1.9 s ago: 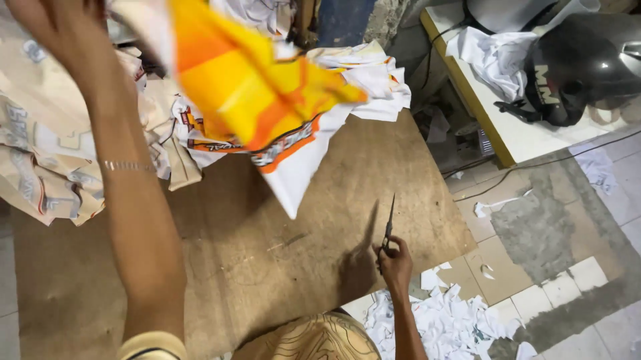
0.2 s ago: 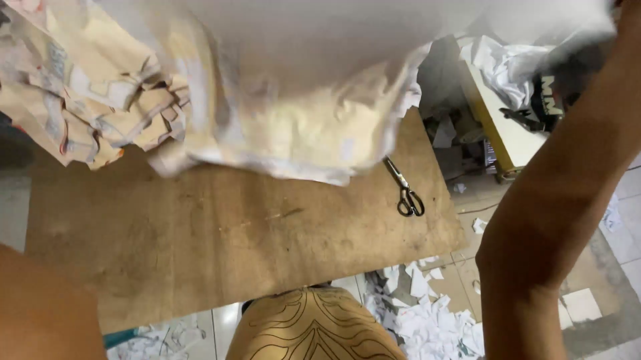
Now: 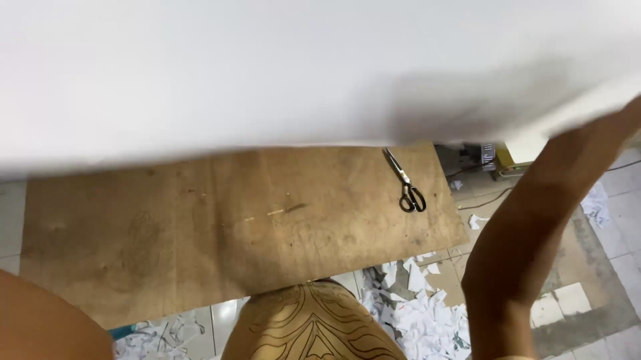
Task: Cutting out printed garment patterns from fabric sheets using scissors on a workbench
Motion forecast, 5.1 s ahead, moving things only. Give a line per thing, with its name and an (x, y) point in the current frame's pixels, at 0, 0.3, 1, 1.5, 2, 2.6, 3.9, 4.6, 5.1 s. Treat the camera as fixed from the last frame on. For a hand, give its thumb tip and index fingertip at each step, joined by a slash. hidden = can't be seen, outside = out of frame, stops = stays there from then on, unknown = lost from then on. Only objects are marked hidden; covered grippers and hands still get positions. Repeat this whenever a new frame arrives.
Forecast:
black-handled scissors: (406, 183) (406, 183) (406, 183) (406, 183) (406, 183) (406, 183) (406, 183) (406, 177) (419, 174)
orange and white printed jersey fabric sheet: (301, 75) (235, 145) (278, 215) (264, 63) (278, 143) (288, 170) (284, 176) (269, 153) (265, 161)
right hand: (445, 98)/(439, 92) (426, 186)/(414, 173) (328, 199)/(323, 190) (420, 53)/(418, 50) (408, 197)/(405, 180) (404, 241)/(422, 238) (437, 212)/(431, 204) (409, 190)/(414, 181) (397, 219)/(400, 221)

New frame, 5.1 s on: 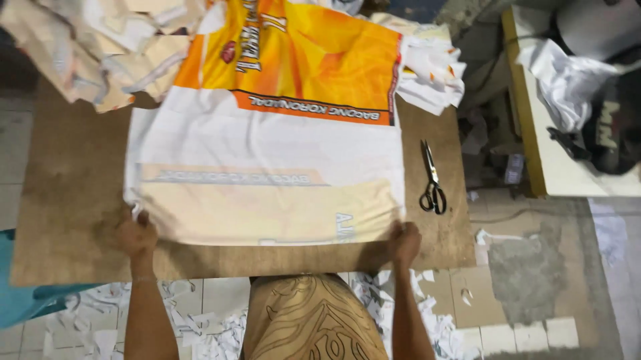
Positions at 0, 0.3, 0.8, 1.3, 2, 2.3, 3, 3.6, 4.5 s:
orange and white printed jersey fabric sheet: (272, 135) (269, 85) (262, 90) (288, 120) (279, 157) (278, 138) (277, 139) (284, 156) (276, 146)
left hand: (141, 207)/(135, 206) (22, 63)/(17, 70) (87, 163)/(58, 152) (159, 201)/(147, 206) (188, 151)/(189, 140) (198, 107)/(189, 99) (225, 205)/(206, 184) (181, 162)/(183, 148) (166, 132)/(163, 128)
right hand: (398, 219)/(401, 222) (468, 99)/(468, 98) (467, 149)/(471, 137) (411, 204)/(425, 201) (374, 155)/(377, 149) (346, 107)/(358, 97) (344, 227)/(364, 207) (371, 173)/(373, 164) (377, 142)/(378, 139)

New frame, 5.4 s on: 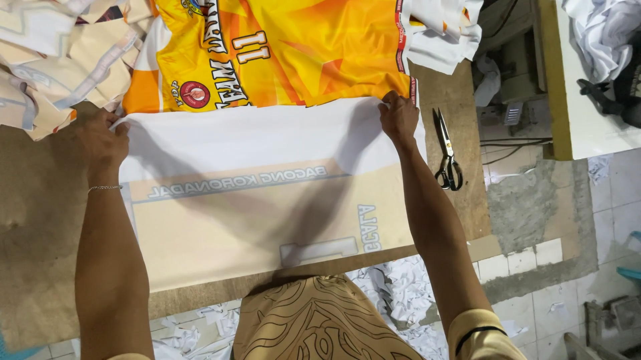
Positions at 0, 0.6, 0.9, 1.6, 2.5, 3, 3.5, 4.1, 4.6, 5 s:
black-handled scissors: (447, 153) (447, 153) (447, 153) (447, 153) (447, 153) (447, 153) (446, 151) (450, 282) (440, 264) (436, 261)
orange and white printed jersey fabric sheet: (265, 135) (268, 141) (270, 136) (268, 140) (301, 151) (330, 163) (326, 156) stops
left hand: (125, 125)/(118, 121) (107, 132)/(102, 124) (117, 177)/(106, 175) (119, 171)/(95, 168) (379, 204)/(380, 186) (405, 220)/(404, 206) (419, 220)/(411, 198) (409, 199)/(404, 178) (415, 242)/(411, 210) (416, 242)/(411, 210)
right hand: (381, 104)/(387, 100) (381, 106)/(385, 99) (348, 155)/(355, 140) (338, 178)/(346, 163) (418, 227)/(424, 227) (420, 229)/(423, 229) (438, 179)/(446, 173) (437, 308)/(444, 292) (426, 288)/(434, 277) (424, 284)/(431, 276)

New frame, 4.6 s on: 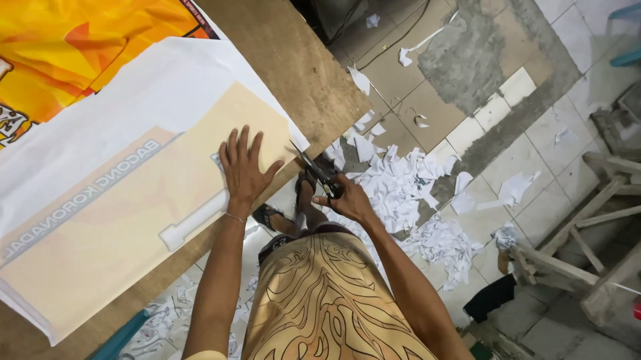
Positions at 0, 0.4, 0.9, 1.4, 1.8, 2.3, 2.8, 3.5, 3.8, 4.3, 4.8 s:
black-handled scissors: (316, 169) (314, 167) (303, 160) (296, 163) (287, 157) (298, 158) (297, 130) (283, 117) (279, 114) (267, 101) (265, 64)
left hand: (284, 161)/(260, 133) (285, 161)/(261, 133) (281, 159)/(256, 130) (281, 159)/(255, 131) (267, 154)/(255, 132) (278, 160)/(256, 133) (283, 159)/(256, 131) (282, 159)/(251, 127) (281, 159)/(252, 127) (282, 159)/(253, 126) (293, 137)/(262, 114)
right hand: (311, 199)/(329, 183) (311, 197)/(327, 184) (307, 192)/(318, 177) (290, 188)/(303, 183) (270, 181)/(291, 184) (299, 192)/(315, 180) (309, 157)/(315, 143) (301, 142)/(299, 129) (297, 137)/(296, 125) (282, 124)/(285, 113) (289, 75)/(286, 54)

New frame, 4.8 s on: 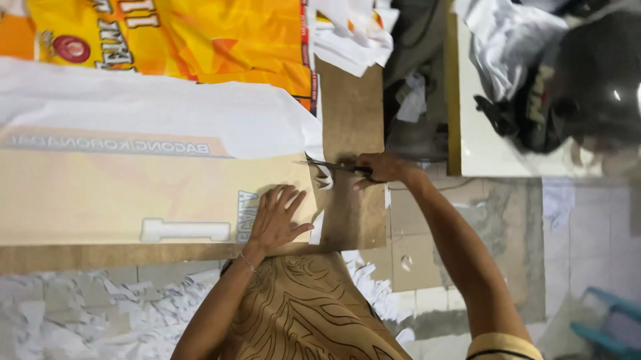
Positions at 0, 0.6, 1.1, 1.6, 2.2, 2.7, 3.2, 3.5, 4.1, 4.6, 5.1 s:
black-handled scissors: (335, 166) (331, 142) (314, 148) (294, 153) (265, 162) (239, 171) (239, 163) (237, 137) (243, 136) (218, 133) (196, 130)
left hand: (312, 227)/(303, 192) (324, 210)/(307, 185) (324, 213)/(311, 180) (322, 217)/(313, 182) (200, 202)/(187, 180) (194, 204)/(183, 180) (197, 205)/(183, 180) (200, 207)/(185, 180) (200, 205)/(184, 178) (200, 208)/(186, 177) (188, 216)/(177, 188)
right hand: (347, 191)/(354, 168) (345, 156)/(340, 140) (330, 164)/(327, 146) (309, 172)/(310, 152) (273, 190)/(288, 171) (225, 199)/(252, 188) (233, 191)/(259, 173) (245, 160)/(259, 139) (256, 151)/(268, 138) (229, 152)/(244, 135) (206, 154)/(222, 134)

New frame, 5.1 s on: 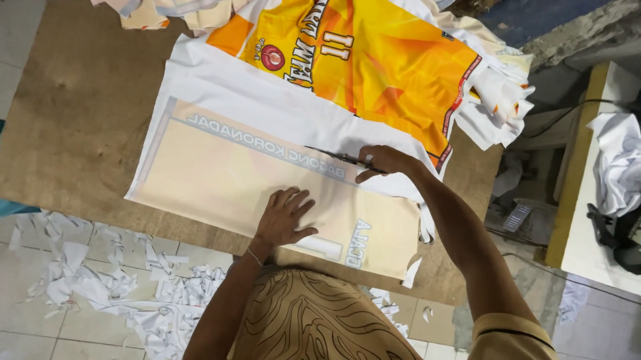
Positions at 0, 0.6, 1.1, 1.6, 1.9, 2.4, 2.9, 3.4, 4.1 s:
black-handled scissors: (346, 158) (316, 152) (290, 143) (269, 134) (253, 126) (219, 113) (169, 85) (356, 128) (259, 239)
left hand: (318, 231)/(314, 203) (317, 231)/(310, 204) (314, 230)/(307, 204) (312, 229)/(302, 205) (308, 228)/(299, 205) (303, 229)/(295, 204) (306, 230)/(302, 202) (224, 191)/(220, 163) (130, 218)/(129, 201)
right hand: (354, 183)/(361, 166) (322, 173)/(331, 158) (297, 165)/(306, 152) (275, 156)/(284, 144) (259, 148)/(267, 135) (225, 135)/(235, 122) (171, 114)/(191, 96) (348, 157)/(364, 146) (252, 268)/(260, 267)

